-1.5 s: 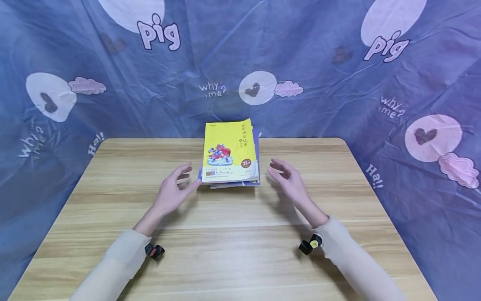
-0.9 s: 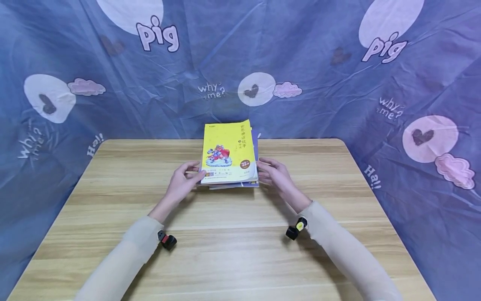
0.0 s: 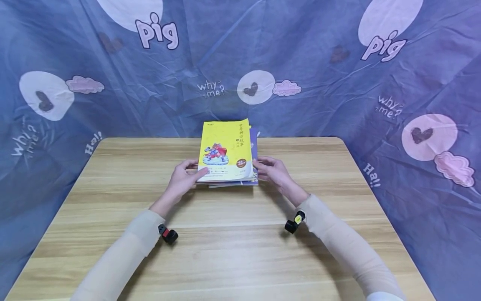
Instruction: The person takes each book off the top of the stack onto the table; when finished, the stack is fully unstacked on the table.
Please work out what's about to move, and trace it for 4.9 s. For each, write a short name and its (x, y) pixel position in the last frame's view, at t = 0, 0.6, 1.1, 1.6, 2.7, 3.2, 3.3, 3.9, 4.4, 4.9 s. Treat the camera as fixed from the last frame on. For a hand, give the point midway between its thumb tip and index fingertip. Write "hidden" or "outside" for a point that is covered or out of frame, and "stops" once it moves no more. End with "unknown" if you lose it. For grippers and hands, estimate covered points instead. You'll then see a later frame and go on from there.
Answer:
yellow book with red and blue mythical figure: (225, 150) (211, 156) (196, 157) (170, 150) (176, 160) stops
left hand: (206, 165) (189, 170) (170, 169) (142, 166) (155, 169) (152, 172) (150, 171) (178, 158) (199, 158) (207, 160)

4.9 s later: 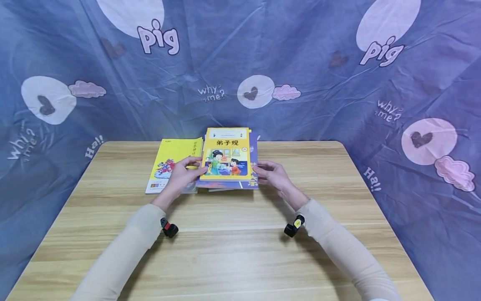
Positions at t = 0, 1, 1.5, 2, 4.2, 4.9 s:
orange-yellow Di Zi Gui book with two children: (226, 154) (223, 155) (216, 159) (204, 162) hidden (126, 167)
left hand: (207, 163) (203, 166) (195, 170) (180, 172) unknown

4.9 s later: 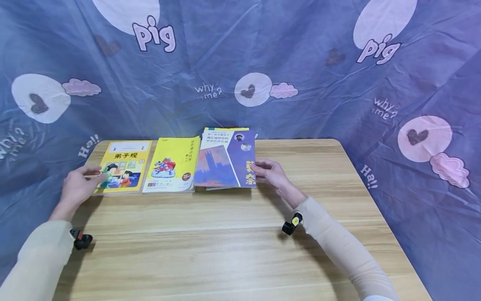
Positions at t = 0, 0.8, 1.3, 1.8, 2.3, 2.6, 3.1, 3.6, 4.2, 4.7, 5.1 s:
purple Monet art book: (226, 158) (226, 158) (226, 158) (227, 158) (238, 159) (244, 158) (270, 151) (286, 156) (277, 161) stops
left hand: (102, 171) (168, 165) (191, 166) (199, 168) stops
right hand: (257, 165) (256, 166) (257, 165) (259, 165) (268, 162) (275, 160) (304, 153) (316, 158) (303, 162) (306, 163) (301, 159)

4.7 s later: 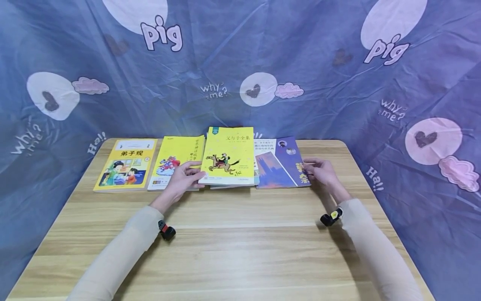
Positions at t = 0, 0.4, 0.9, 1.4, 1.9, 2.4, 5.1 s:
yellow book with cartoon horse and riders: (228, 156) (228, 156) (228, 156) (229, 155) (234, 155) (246, 158) (333, 165)
right hand: (310, 163) (305, 159) (272, 164) (258, 168) (261, 168) (277, 168) (369, 173)

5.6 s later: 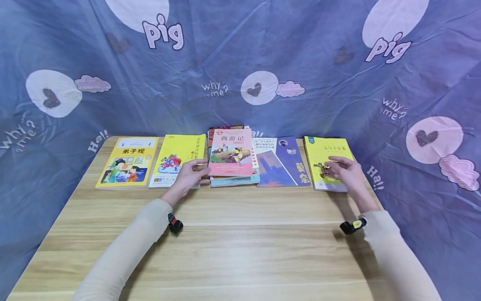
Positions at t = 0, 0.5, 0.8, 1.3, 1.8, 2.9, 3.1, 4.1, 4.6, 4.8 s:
pink Journey to the West book: (231, 152) (231, 152) (231, 152) (231, 152) (235, 152) (207, 166) (195, 170) (116, 207) (106, 218) (103, 222)
left hand: (212, 165) (212, 165) (212, 165) (213, 164) (216, 157) (188, 170) (173, 176) (85, 218) unknown
right hand: (335, 161) (285, 159) (266, 159) (259, 160) stops

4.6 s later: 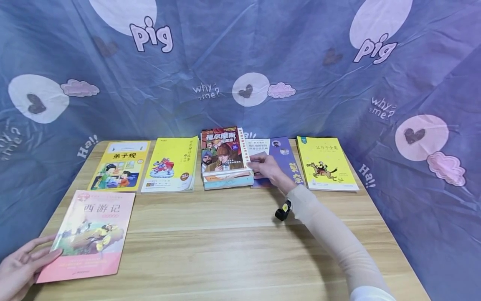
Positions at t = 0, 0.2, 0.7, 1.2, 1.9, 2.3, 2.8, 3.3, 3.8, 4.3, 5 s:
pink Journey to the West book: (96, 224) (92, 228) (86, 236) stops
dark red Sherlock Holmes book: (222, 150) (222, 150) (222, 150) (222, 150) (222, 150) (222, 150) (222, 150) (221, 150) (221, 150) (219, 152) (213, 159)

